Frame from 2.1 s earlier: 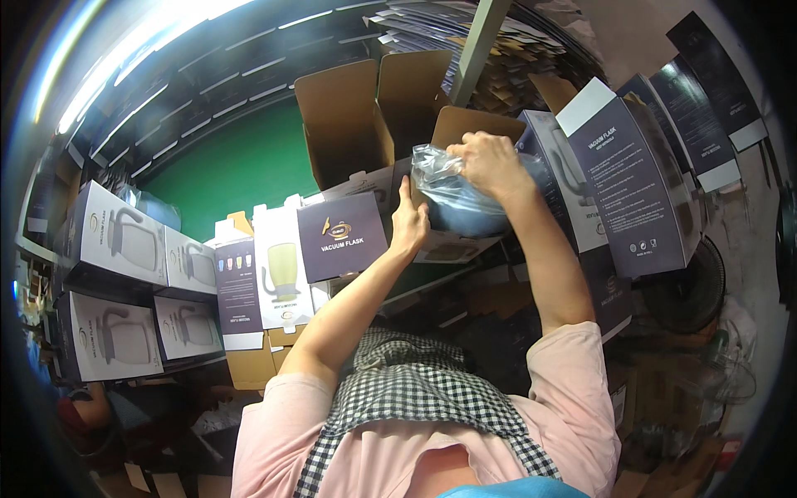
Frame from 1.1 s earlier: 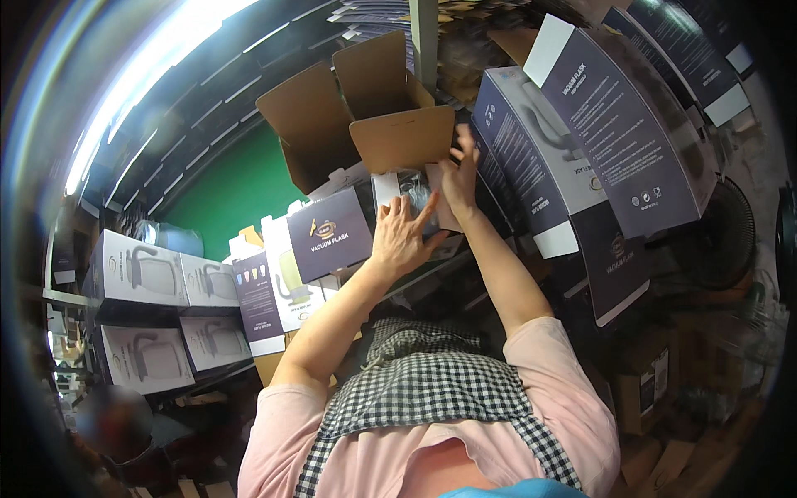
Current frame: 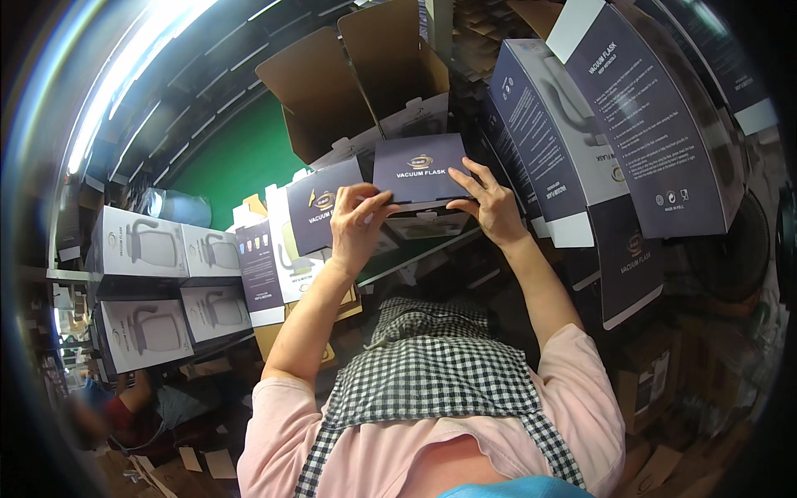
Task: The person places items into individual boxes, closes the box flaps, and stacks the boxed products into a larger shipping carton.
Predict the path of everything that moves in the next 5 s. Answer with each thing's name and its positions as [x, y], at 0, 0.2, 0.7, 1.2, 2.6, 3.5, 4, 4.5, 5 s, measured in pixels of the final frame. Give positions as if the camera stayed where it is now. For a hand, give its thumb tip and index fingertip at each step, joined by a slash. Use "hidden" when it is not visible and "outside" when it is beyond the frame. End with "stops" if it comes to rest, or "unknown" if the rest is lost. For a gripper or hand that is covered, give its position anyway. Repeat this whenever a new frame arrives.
purple and white vacuum flask box: [421, 179] [421, 180] [427, 188] [431, 189] [430, 190] [433, 190] [451, 180] [455, 167] [454, 169]
purple and white vacuum flask box: [324, 207] [324, 207] [324, 207] [324, 207] [324, 207] [324, 207] [324, 207] [324, 207] [365, 194]
left hand: [392, 210]/[393, 194] [394, 214]/[396, 196] [404, 233]/[407, 215] [406, 229]/[410, 212] [424, 187]/[394, 159] [425, 183]/[389, 161] [438, 180]/[406, 159] [439, 180]/[410, 155] [320, 227]/[325, 221]
right hand: [451, 203]/[453, 170] [450, 208]/[451, 175] [456, 226]/[458, 183] [466, 231]/[470, 192] [437, 234]/[436, 214] [437, 232]/[456, 197] [459, 218]/[478, 186] [461, 198]/[481, 179] [345, 239]/[338, 198]

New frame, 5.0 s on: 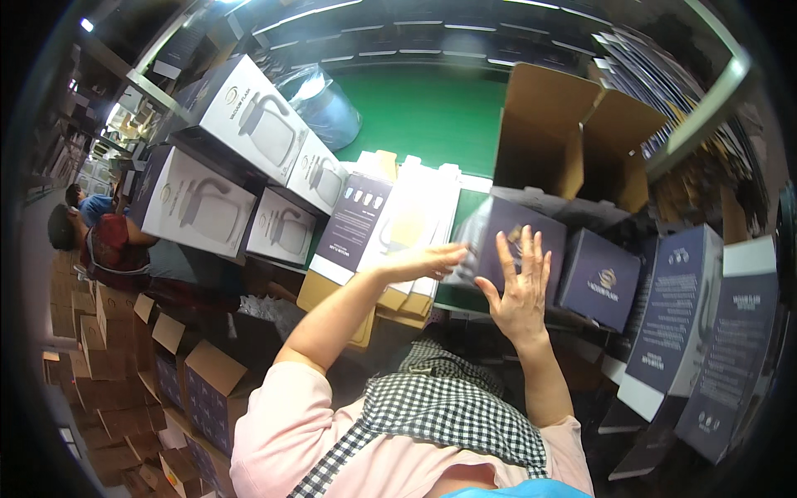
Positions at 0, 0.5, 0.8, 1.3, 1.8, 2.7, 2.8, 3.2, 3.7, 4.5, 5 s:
purple and white vacuum flask box: [512, 244] [483, 248] stops
blue flask in a clear plastic bag: [321, 110] [315, 116] [343, 101] [466, 55] [559, 137] [527, 147] [524, 142] [513, 130] [511, 113] [511, 160] [511, 160]
purple and white vacuum flask box: [540, 152] [540, 152] [540, 152] [564, 177] [534, 158] [528, 172] [527, 167] [519, 163] [517, 165] [521, 167] [515, 162]
left hand: [457, 246]/[455, 236] [291, 118]/[280, 126] [337, 102]/[327, 108] [374, 40]/[367, 32] [534, 158]/[517, 149] [482, 170]/[480, 166] [479, 167]/[483, 165] [472, 159]/[476, 157] [472, 158]/[479, 141] [486, 181]/[485, 147] [508, 180]/[505, 141]
right hand: [483, 281]/[504, 242] [506, 224]/[509, 195] [514, 207]/[512, 193] [515, 204]/[509, 200] [508, 204]/[503, 199] [508, 178]/[506, 171] [510, 174]/[507, 168] [512, 148]/[509, 144] [531, 114]/[528, 106] [537, 158]/[563, 145] [519, 187]/[529, 168]

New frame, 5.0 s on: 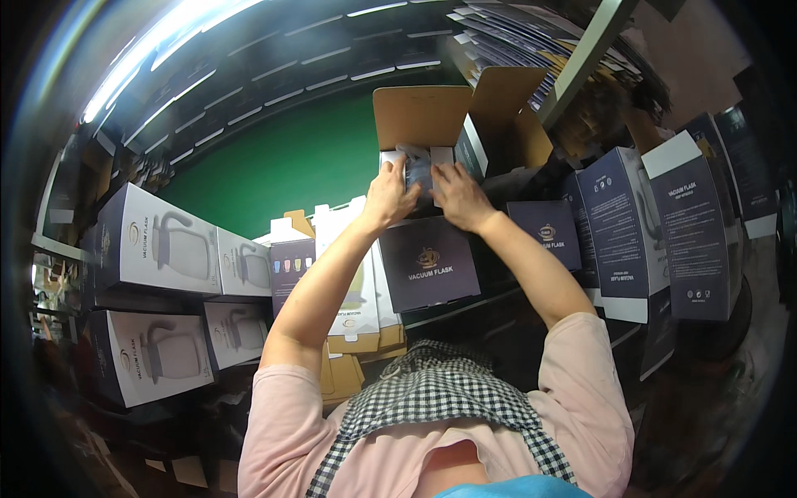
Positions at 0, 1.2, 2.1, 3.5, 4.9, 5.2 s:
blue flask in a clear plastic bag: [417, 172] [417, 172] [417, 172] [417, 172] [417, 172] [286, 255]
purple and white vacuum flask box: [418, 171] [420, 182] [407, 175] [293, 261] [293, 253] [298, 248]
left hand: [420, 191]/[402, 156] [394, 205]/[390, 182] [383, 207]/[383, 185] [249, 310]/[247, 294] [253, 295]/[239, 282] [273, 286]/[253, 257]
right hand: [433, 192]/[434, 170] [452, 187]/[448, 172] [431, 201]/[442, 172] [316, 308]/[298, 268] [312, 265]/[300, 249] [312, 265]/[281, 230]

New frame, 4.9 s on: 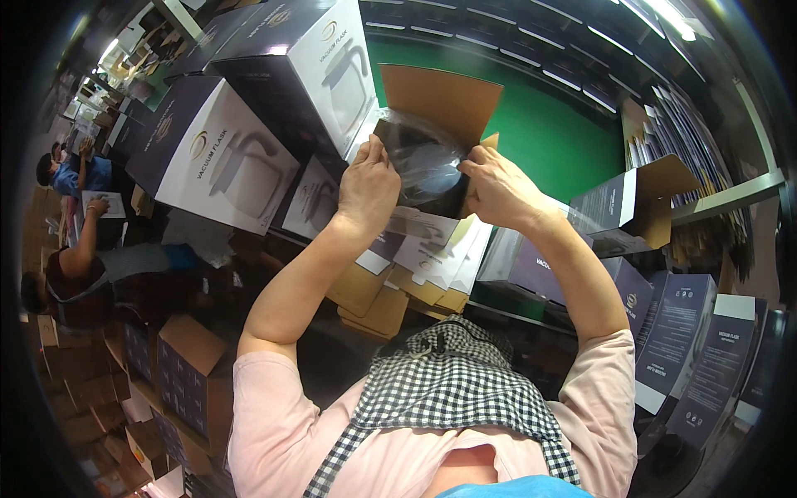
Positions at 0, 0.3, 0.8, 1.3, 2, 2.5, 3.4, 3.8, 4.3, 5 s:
blue flask in a clear plastic bag: [422, 162] [434, 169] [448, 139] [453, 103] [481, 353] [470, 416] [438, 419] [471, 434] [525, 462] [555, 474]
purple and white vacuum flask box: [423, 172] [428, 171] [436, 156] [452, 158] [411, 150] [411, 150] [411, 150] [411, 150] [411, 150] hidden
left hand: [384, 180]/[379, 159] [403, 186]/[403, 149] [430, 173]/[417, 145] [409, 108]/[389, 85] [545, 333]/[549, 290] [490, 453]/[516, 385] [435, 443]/[484, 403] [475, 435]/[481, 430] [506, 465]/[505, 453] [535, 479]/[542, 474]
right hand: [473, 195]/[472, 174] [468, 194]/[468, 146] [493, 187]/[515, 124] [476, 204]/[521, 142] [517, 284]/[486, 261] [490, 383]/[477, 364] [514, 390]/[521, 395] [500, 418]/[518, 401] [526, 468]/[531, 466] [546, 480]/[544, 473]

